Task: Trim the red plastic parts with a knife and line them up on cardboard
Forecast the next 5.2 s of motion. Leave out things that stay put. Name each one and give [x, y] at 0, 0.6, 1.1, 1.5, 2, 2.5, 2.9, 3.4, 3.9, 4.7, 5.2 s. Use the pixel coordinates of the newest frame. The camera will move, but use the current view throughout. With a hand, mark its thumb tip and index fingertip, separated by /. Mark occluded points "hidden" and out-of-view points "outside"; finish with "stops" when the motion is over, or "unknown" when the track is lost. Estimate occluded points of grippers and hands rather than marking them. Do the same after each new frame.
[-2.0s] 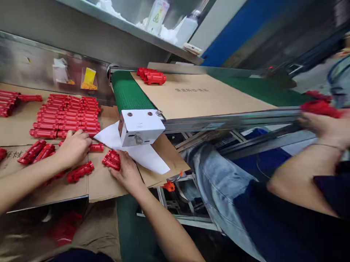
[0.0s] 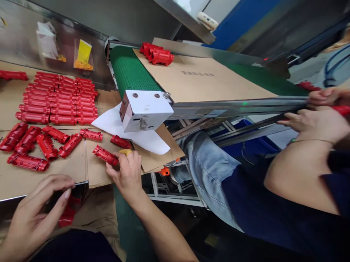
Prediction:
red plastic tube part: [106, 156] [92, 171] [88, 173] [84, 179] [72, 182] [44, 199] [40, 199] [32, 204] [24, 206] [29, 208] [27, 212]
red plastic tube part: [121, 143] [119, 141] [117, 146] [100, 163] [87, 172] [61, 183] [56, 184] [50, 187] [38, 189] [42, 193] [43, 192]
red plastic tube part: [91, 135] [91, 135] [91, 135] [91, 135] [91, 135] [91, 137] [95, 142] [93, 144] [54, 182] [59, 187] [60, 183]
red plastic tube part: [71, 146] [71, 146] [71, 146] [71, 146] [71, 146] [71, 146] [71, 146] [71, 146] [71, 146] [82, 152] [82, 147]
right hand: [109, 159]/[114, 155] [124, 145]/[124, 138] [120, 152]/[119, 144] [101, 171]/[104, 162] [84, 186]/[89, 172] [95, 143]/[93, 133] [98, 150]/[96, 140] [97, 153]/[96, 143] [68, 176]/[65, 166] [90, 157]/[88, 149] [58, 217]/[49, 210]

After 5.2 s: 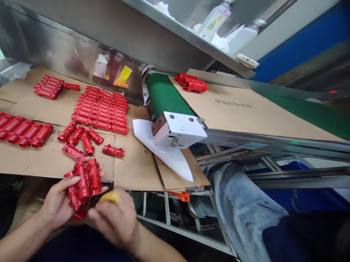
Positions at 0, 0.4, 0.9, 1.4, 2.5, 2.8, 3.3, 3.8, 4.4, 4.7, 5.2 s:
red plastic tube part: [73, 191] [97, 185] [104, 191] [87, 194] [111, 159] [117, 150] [119, 145] stops
red plastic tube part: [83, 180] [106, 174] [145, 156] [146, 159] stops
red plastic tube part: [95, 176] [114, 169] [149, 153] stops
red plastic tube part: [113, 151] [113, 151] [113, 151] [115, 147] [116, 156] [123, 146] [127, 144] stops
red plastic tube part: [87, 143] [87, 143] [87, 143] [87, 143] [87, 143] [87, 143] [87, 143] [87, 145] [92, 149] [137, 138] [133, 143]
red plastic tube part: [74, 153] [74, 153] [74, 153] [74, 153] [74, 153] [76, 152] [77, 157] [75, 164] [79, 166] stops
left hand: [84, 175]/[90, 159] [109, 170]/[101, 149] [118, 181]/[117, 168] [96, 179]/[98, 180] [116, 168]/[114, 153] [76, 162]/[79, 155] [69, 160]/[68, 148] [66, 166]/[69, 159] [70, 169]/[74, 160] stops
right hand: [95, 203]/[91, 194] [102, 189]/[116, 165] [142, 159]/[145, 147] [121, 151]/[120, 143] [108, 168]/[116, 145] [116, 154]/[122, 140] [79, 163]/[84, 154] [90, 152]/[91, 148] [99, 156]/[101, 147] [136, 144]/[138, 138] [104, 142]/[105, 137]

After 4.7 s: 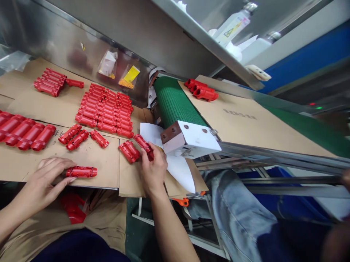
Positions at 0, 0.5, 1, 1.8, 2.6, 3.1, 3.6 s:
red plastic tube part: [100, 139] [99, 139] [102, 147] [117, 148] stops
red plastic tube part: [78, 140] [78, 140] [78, 140] [77, 141] [83, 148] [95, 146] [106, 144]
red plastic tube part: [70, 134] [70, 134] [70, 134] [70, 134] [70, 134] [68, 133] [73, 150]
right hand: [143, 151]/[144, 144] [109, 146]/[109, 141] [109, 151]/[104, 147] [89, 138]/[77, 133] [90, 154]/[90, 143] [84, 137]/[75, 129] [81, 150]/[73, 149]

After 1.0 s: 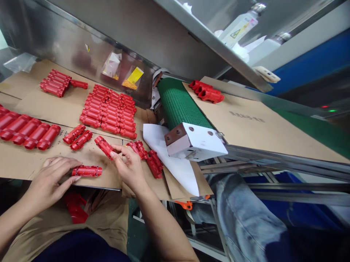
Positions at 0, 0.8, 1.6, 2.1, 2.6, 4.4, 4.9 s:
red plastic tube part: [106, 147] [120, 149] stops
red plastic tube part: [87, 171] [87, 171] [88, 170] [87, 169] [87, 169] [116, 185] [166, 169]
red plastic tube part: [81, 140] [81, 141] [87, 148] [98, 146] [109, 144] stops
red plastic tube part: [74, 134] [74, 134] [74, 134] [73, 133] [78, 149] [119, 172] [171, 167]
right hand: [112, 152]/[107, 147] [93, 138]/[82, 133] [93, 154]/[93, 143] [88, 137]/[80, 129] [85, 150]/[78, 149] [110, 187]/[121, 165] [159, 166]/[167, 159]

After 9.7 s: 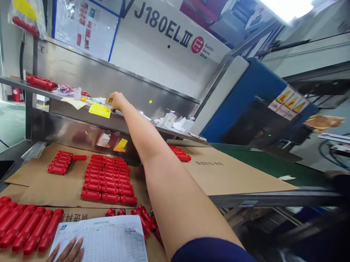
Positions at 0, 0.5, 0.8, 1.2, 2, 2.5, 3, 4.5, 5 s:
black ballpoint pen: hidden [112, 96] [112, 134] [114, 234] [108, 238] [118, 243] [120, 255] [128, 261] [119, 255]
right hand: [106, 108]/[108, 104] [116, 100]/[118, 108] unknown

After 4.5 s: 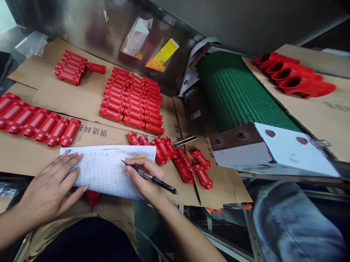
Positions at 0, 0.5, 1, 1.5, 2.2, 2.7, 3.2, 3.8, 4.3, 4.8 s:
black ballpoint pen: [149, 177] [140, 169] [140, 163] [141, 167] [147, 164] [134, 182] [146, 169] [142, 160] [141, 164] [146, 163]
left hand: [81, 183]/[80, 174] [76, 187]/[86, 168] [80, 182]/[87, 166] [90, 184]/[92, 171] [92, 183]/[97, 166] unknown
right hand: [127, 166]/[126, 165] [118, 158]/[119, 157] [119, 155]/[118, 157] [123, 156]/[122, 156] [126, 154]/[125, 154] [113, 171]/[114, 175] [124, 159]/[124, 158] [121, 153]/[121, 157] [120, 156]/[119, 158] [123, 156]/[123, 159]

